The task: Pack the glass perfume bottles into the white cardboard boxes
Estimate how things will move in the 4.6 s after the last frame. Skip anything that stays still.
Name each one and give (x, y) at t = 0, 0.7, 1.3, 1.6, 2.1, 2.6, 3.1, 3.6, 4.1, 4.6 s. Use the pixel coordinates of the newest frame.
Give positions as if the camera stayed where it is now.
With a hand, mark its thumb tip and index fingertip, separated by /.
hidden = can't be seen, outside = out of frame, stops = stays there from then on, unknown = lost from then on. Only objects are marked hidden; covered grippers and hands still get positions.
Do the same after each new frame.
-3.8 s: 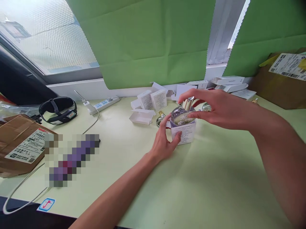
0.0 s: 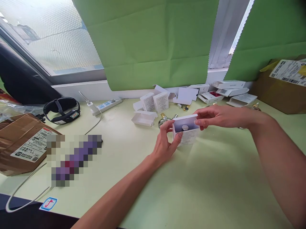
left hand: (181, 135)/(174, 122) (180, 134)/(182, 129) (179, 135)/(175, 120) (179, 135)/(179, 129) (175, 131)/(177, 134) (176, 130)/(174, 125) (176, 131)/(183, 128) (174, 131)/(185, 128) (174, 132)/(185, 128) (174, 133)/(186, 132)
right hand: (197, 123)/(197, 128) (193, 125)/(194, 131) (192, 130)/(190, 130) (194, 122)/(187, 119) (193, 129)/(180, 124) (192, 130)/(179, 125) (192, 126)/(178, 124) (190, 125)/(176, 123) (190, 129)/(181, 127) (192, 131)/(182, 126)

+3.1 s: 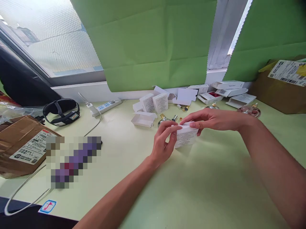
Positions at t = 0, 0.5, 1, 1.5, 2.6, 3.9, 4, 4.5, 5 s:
left hand: (175, 132)/(183, 129) (174, 132)/(185, 128) (174, 133)/(185, 129) (174, 133)/(186, 133) (180, 137)/(188, 133) (179, 137)/(186, 133) (179, 137)/(186, 132) (179, 137)/(185, 128) (181, 138)/(186, 131)

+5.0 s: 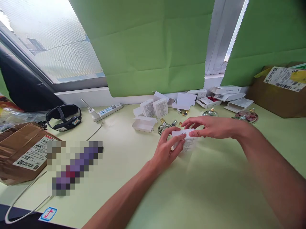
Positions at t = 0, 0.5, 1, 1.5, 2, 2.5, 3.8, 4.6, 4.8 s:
white perfume box with printed text: (186, 140) (191, 138) (173, 101) (169, 109) stops
white box with red rose picture: (208, 102) (208, 102) (208, 102) (208, 102) (208, 102) (208, 102) (230, 37) (209, 136) (202, 136)
left hand: (181, 143)/(186, 137) (189, 137)/(193, 124) (173, 94)/(174, 86) (170, 103)/(169, 97) (174, 98)/(174, 94) (191, 109)/(192, 107) (207, 74)/(211, 72) (193, 163)/(186, 142) (195, 164)/(186, 136)
right hand: (189, 134)/(180, 127) (224, 106)/(216, 99) (236, 98)/(229, 95) (235, 98)/(228, 96) (241, 92)/(238, 89) (253, 85)/(252, 80) (259, 72)/(230, 84) (209, 147)/(196, 135) (204, 144)/(195, 134)

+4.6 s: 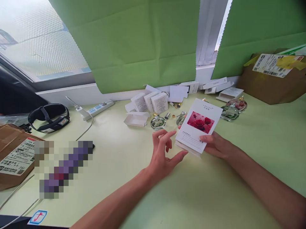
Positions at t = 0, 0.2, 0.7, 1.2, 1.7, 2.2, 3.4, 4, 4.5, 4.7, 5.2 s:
white box with red rose picture: (199, 126) (191, 126) (187, 121) (186, 124) stops
left hand: (184, 153)/(176, 133) (186, 154)/(177, 128) (183, 149)/(172, 124) (181, 149)/(173, 126) (180, 149)/(177, 130) (181, 151)/(178, 135) (176, 149)/(179, 136) (175, 149)/(178, 136) (179, 151)/(180, 137) stops
right hand: (199, 137)/(187, 126) (195, 134)/(186, 125) (194, 130)/(207, 103) (193, 133)/(190, 121) (194, 138)/(189, 121) (195, 146)/(190, 121) (196, 155)/(189, 122) (197, 153)/(189, 125) (196, 153)/(191, 128) stops

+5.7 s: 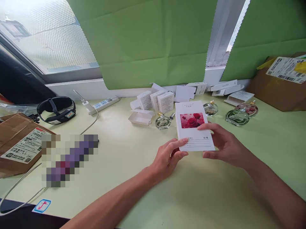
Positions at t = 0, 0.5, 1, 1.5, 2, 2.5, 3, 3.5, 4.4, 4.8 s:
white box with red rose picture: (194, 126) (180, 159) (178, 155) (166, 156) stops
pink glass perfume bottle: (247, 109) (247, 109) (247, 109) (252, 109) (217, 129) (200, 145) (198, 143) stops
small gold bottle cap: hidden (179, 116) (179, 116) (179, 116) (179, 116) (182, 114) (208, 125) (201, 125) (212, 117) (219, 115)
left hand: (184, 153)/(189, 141) (168, 142)/(171, 133) (201, 178)/(204, 157) (180, 163)/(191, 155) (176, 118)/(182, 114) (178, 113)/(179, 116) (203, 129)/(210, 112) (198, 127)/(206, 111) (200, 154)/(214, 132) (198, 152)/(213, 134)
right hand: (203, 154)/(200, 131) (202, 175)/(183, 154) (272, 101)/(277, 99) (249, 110)/(254, 108) (216, 134)/(211, 126) (201, 147)/(198, 139) (221, 116)/(212, 107) (204, 131)/(196, 127) (217, 121)/(212, 120) (220, 116)/(215, 120)

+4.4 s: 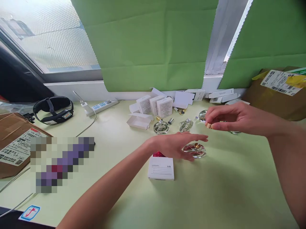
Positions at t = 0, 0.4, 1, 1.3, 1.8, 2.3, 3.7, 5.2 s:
pink glass perfume bottle: (195, 151) (193, 150) (190, 151) (189, 151) (188, 151) (186, 154) (183, 150) (184, 148)
small gold bottle cap: (209, 126) (215, 124) (197, 134) (190, 144) (190, 143) (188, 142) hidden hidden
left hand: (197, 162)/(211, 140) (195, 160)/(210, 142) (195, 157)/(184, 147) (194, 156)/(180, 151) (189, 149)/(184, 142) (190, 145)/(191, 144) (186, 142)/(185, 144) (182, 139)/(179, 142)
right hand: (214, 130)/(208, 128) (216, 125)/(211, 129) (202, 138)/(198, 137) (195, 145)/(191, 144) (203, 152)/(192, 140) (197, 167)/(186, 151) (187, 126)/(183, 122) (186, 151)/(182, 144)

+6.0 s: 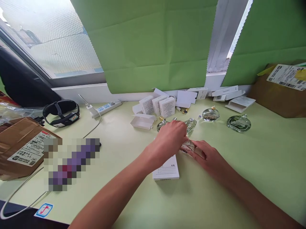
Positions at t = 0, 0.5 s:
left hand: (185, 138)/(183, 141) (190, 132)/(182, 131)

